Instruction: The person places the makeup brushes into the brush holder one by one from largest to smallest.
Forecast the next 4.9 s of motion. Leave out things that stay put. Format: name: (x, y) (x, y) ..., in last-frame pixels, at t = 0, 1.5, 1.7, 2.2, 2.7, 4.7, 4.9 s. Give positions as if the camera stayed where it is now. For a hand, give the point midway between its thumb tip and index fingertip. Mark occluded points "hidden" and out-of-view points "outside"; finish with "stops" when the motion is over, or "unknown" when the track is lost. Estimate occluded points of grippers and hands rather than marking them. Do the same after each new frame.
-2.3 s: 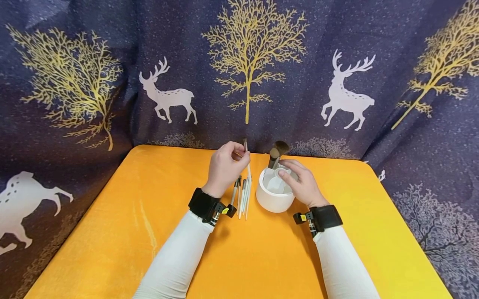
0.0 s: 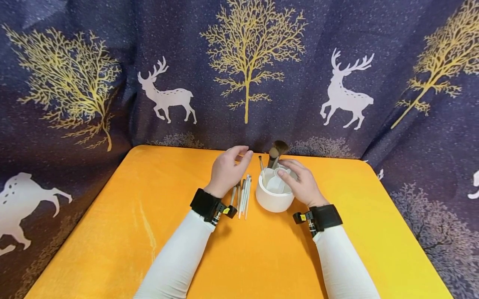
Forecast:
left hand: (249, 151) (235, 176) (233, 181) (232, 186) stops

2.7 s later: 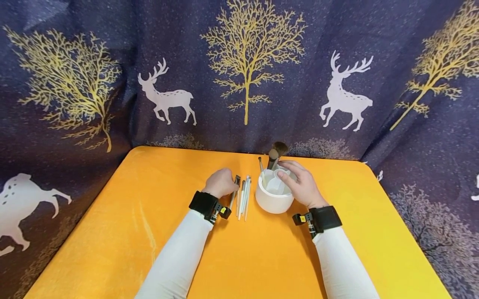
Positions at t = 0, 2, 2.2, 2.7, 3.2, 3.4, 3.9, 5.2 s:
white makeup brush with flat dark bristles: (234, 194) (231, 192) (230, 192) (231, 188) (231, 181) (232, 178) (234, 174) (243, 165)
left hand: (233, 189) (233, 187) (233, 187) (232, 184) (233, 178) (233, 174) (235, 167) (242, 159)

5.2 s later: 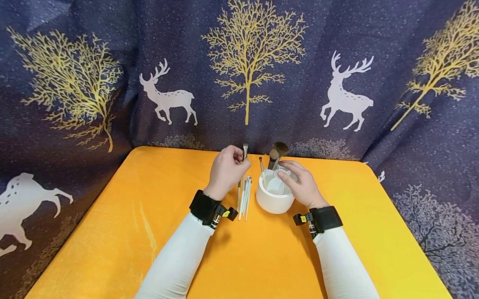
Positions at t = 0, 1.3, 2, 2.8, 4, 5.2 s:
white makeup brush with flat dark bristles: (244, 164) (253, 159) (261, 160) (264, 170) (272, 167) (272, 167)
left hand: (243, 159) (250, 155) (256, 157) (261, 165) (249, 160) (243, 167)

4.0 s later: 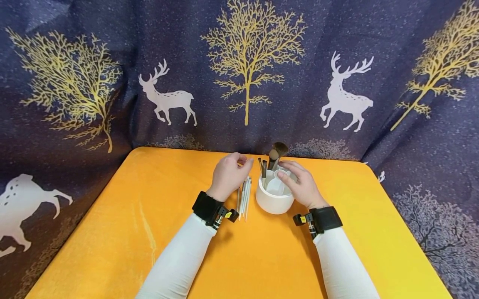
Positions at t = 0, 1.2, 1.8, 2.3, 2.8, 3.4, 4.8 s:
left hand: (249, 160) (242, 168) (242, 172) (239, 178) (237, 188) stops
right hand: (278, 168) (279, 170) (288, 164) (285, 167) unknown

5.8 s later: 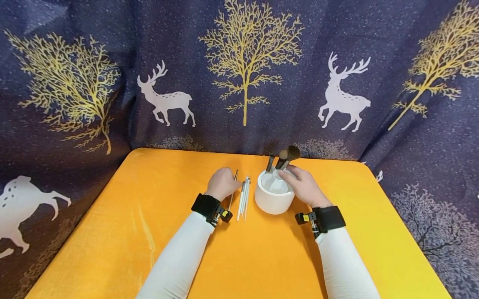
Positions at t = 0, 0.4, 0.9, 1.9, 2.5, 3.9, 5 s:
thin white makeup brush with dark tip: (233, 189) (234, 184) (235, 180) (241, 165) (242, 162) (253, 163) (261, 168)
left hand: (236, 186) (234, 181) (235, 175) (238, 160) (240, 156) (249, 157) (258, 164)

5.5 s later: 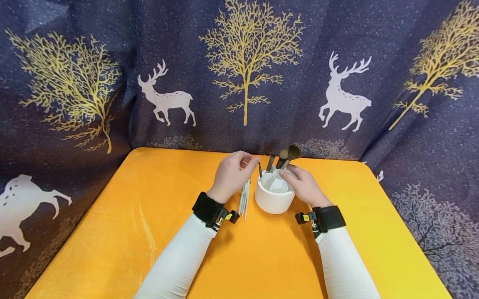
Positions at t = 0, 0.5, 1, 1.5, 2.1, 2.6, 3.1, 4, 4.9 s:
left hand: (255, 160) (247, 164) (244, 173) (242, 186) (240, 192) (239, 192) (239, 192) (239, 193) (238, 189)

